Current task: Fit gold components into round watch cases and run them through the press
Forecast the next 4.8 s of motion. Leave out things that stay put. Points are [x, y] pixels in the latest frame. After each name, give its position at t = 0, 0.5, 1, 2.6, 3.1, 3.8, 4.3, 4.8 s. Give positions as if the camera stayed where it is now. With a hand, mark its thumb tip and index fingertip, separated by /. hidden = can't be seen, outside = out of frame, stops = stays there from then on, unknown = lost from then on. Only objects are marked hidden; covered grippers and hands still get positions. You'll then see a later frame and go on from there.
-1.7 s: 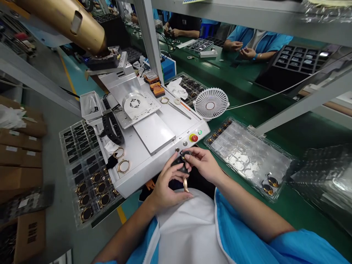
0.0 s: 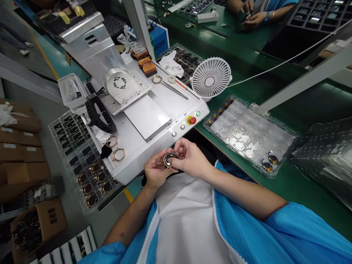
gold round watch case: [169, 160] [170, 160] [173, 161] [183, 151] hidden hidden hidden hidden
gold round watch case: [61, 0] [61, 0] [61, 0] [61, 0] [61, 0] [61, 0] [81, 41] [167, 55]
gold round watch case: hidden hidden hidden hidden hidden [109, 162] [63, 144] [81, 98]
black disc with gold component: [171, 158] [171, 160] [173, 161] [183, 151] hidden hidden hidden hidden
left hand: [179, 171]/[165, 151] [179, 172]/[165, 152] [178, 172]/[168, 155] [183, 163]/[171, 142] [179, 165]/[177, 156] [106, 166]/[107, 159] [41, 150]/[20, 137] [89, 1]/[89, 12]
right hand: [169, 163]/[176, 151] [169, 161]/[176, 151] [168, 164]/[179, 161] [186, 150]/[192, 150] unknown

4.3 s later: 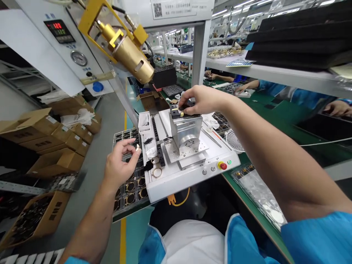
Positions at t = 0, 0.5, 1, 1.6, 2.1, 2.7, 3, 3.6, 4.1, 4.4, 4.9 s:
gold round watch case: [183, 109] [226, 125] [232, 177] [228, 182] [208, 190] [213, 201] [202, 198] [200, 203] [193, 200] [188, 192] [185, 192]
gold round watch case: [136, 149] [159, 127] [181, 106] [174, 92] stops
black disc with gold component: [336, 257] [336, 257] [336, 257] [336, 257] [336, 257] [309, 224] [219, 190] [208, 181] [202, 182] [200, 177] [196, 176]
left hand: [139, 149]/[134, 140] [195, 99]/[191, 100] [192, 132]/[187, 110] [209, 189]/[209, 181] [209, 193]/[206, 181] [213, 201]/[215, 191] [194, 199]/[212, 188] [194, 212]/[201, 179] [188, 208]/[198, 183] [183, 195]/[195, 179] [180, 195]/[190, 178]
right hand: [182, 112]/[181, 106] [225, 133]/[227, 124] [230, 179]/[229, 163] [223, 186]/[223, 166] [241, 197]/[242, 186] [294, 219]/[294, 221] [221, 191]/[215, 193] [211, 182]/[207, 183] [204, 185]/[204, 188] [201, 184]/[202, 186] [204, 153]/[208, 153]

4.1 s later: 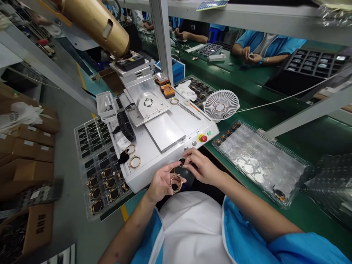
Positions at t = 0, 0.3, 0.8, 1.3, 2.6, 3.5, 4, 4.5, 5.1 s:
gold round watch case: [175, 183] [170, 177] [166, 178] [192, 182] [184, 180] [178, 174] [178, 173] [174, 166] [175, 165]
black disc with gold component: [183, 163] [180, 159] [175, 159] [183, 153] [188, 158] [179, 173] [178, 172] [174, 166] [175, 165]
left hand: [170, 195]/[180, 163] [163, 183]/[176, 161] [160, 185]/[171, 161] [195, 194]/[187, 161] [188, 190]/[183, 166] [184, 187]/[172, 167] [183, 183]/[172, 166] [177, 174]/[169, 161] [181, 172]/[165, 152]
right hand: [186, 165]/[186, 167] [182, 165]/[184, 166] [183, 131]/[187, 130] [181, 159]/[179, 153] [186, 159]/[189, 161] [178, 176]/[184, 168] [174, 174]/[182, 166] [170, 167]/[179, 162] [174, 165]/[183, 165]

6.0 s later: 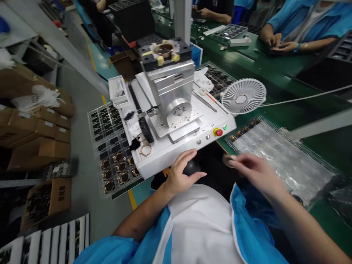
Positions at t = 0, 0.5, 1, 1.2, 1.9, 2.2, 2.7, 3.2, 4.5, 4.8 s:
gold round watch case: [228, 160] hidden hidden hidden hidden hidden hidden outside stops
gold round watch case: [164, 49] [164, 49] [164, 49] [164, 49] [215, 32] [241, 113] [221, 146] [209, 158] [197, 170] [198, 174]
gold round watch case: hidden [117, 160] [116, 157] [109, 152] [147, 80] [170, 36] [181, 13] [181, 13] [181, 13] hidden
black disc with gold component: [228, 160] hidden hidden hidden hidden hidden hidden outside stops
black disc with gold component: [298, 200] [298, 200] [298, 200] [298, 200] [298, 200] [298, 200] [298, 200] [298, 200] [203, 150] [199, 149]
left hand: [204, 174]/[197, 153] [120, 162]/[120, 155] [119, 158]/[118, 154] [114, 156]/[114, 154] [178, 16]/[161, 56] [170, 58]/[170, 64] [164, 118]/[159, 97] [203, 169]/[201, 155] [196, 176]/[202, 152] [197, 183]/[197, 152]

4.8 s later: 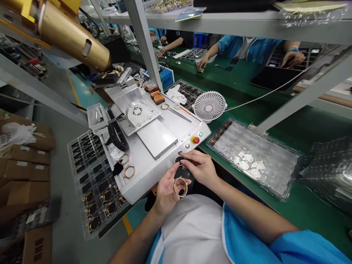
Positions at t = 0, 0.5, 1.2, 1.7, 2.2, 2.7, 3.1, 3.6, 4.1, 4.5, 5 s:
gold round watch case: [180, 187] [179, 187] [165, 186] [189, 190] [184, 187] [172, 178] [173, 182] [173, 182] [174, 182] [175, 182] [168, 177]
black disc with gold component: [180, 161] [178, 167] [165, 163] [183, 156] [182, 164] [180, 174] [174, 180] [177, 180] [178, 179] [178, 180] [168, 177]
left hand: [178, 197]/[178, 164] [178, 195]/[176, 165] [162, 193]/[164, 166] [195, 200]/[185, 170] [188, 196]/[187, 173] [174, 187]/[168, 170] [178, 193]/[168, 173] [178, 193]/[167, 175] [177, 193]/[166, 174] [179, 192]/[168, 175] [171, 185]/[164, 170]
right hand: [182, 160]/[178, 156] [183, 166]/[180, 171] [176, 136]/[180, 131] [181, 159]/[178, 157] [179, 170]/[181, 166] [177, 175]/[184, 174] [172, 184]/[179, 174] [172, 183]/[177, 173] [171, 184]/[177, 173] [166, 186]/[179, 180] [164, 175]/[174, 167]

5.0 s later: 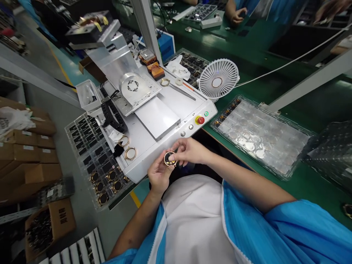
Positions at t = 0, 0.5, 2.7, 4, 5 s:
gold round watch case: [88, 22] [88, 22] [88, 22] [90, 34] [206, 131]
gold round watch case: hidden hidden hidden [49, 77] [112, 33]
left hand: [173, 165]/[165, 152] [178, 164]/[158, 145] [59, 192]/[58, 176] [61, 87]/[72, 96] [113, 39]/[119, 55]
right hand: [165, 156]/[175, 149] [170, 135]/[182, 137] [189, 176]/[188, 175] [94, 41]/[102, 31] [207, 135]/[205, 132]

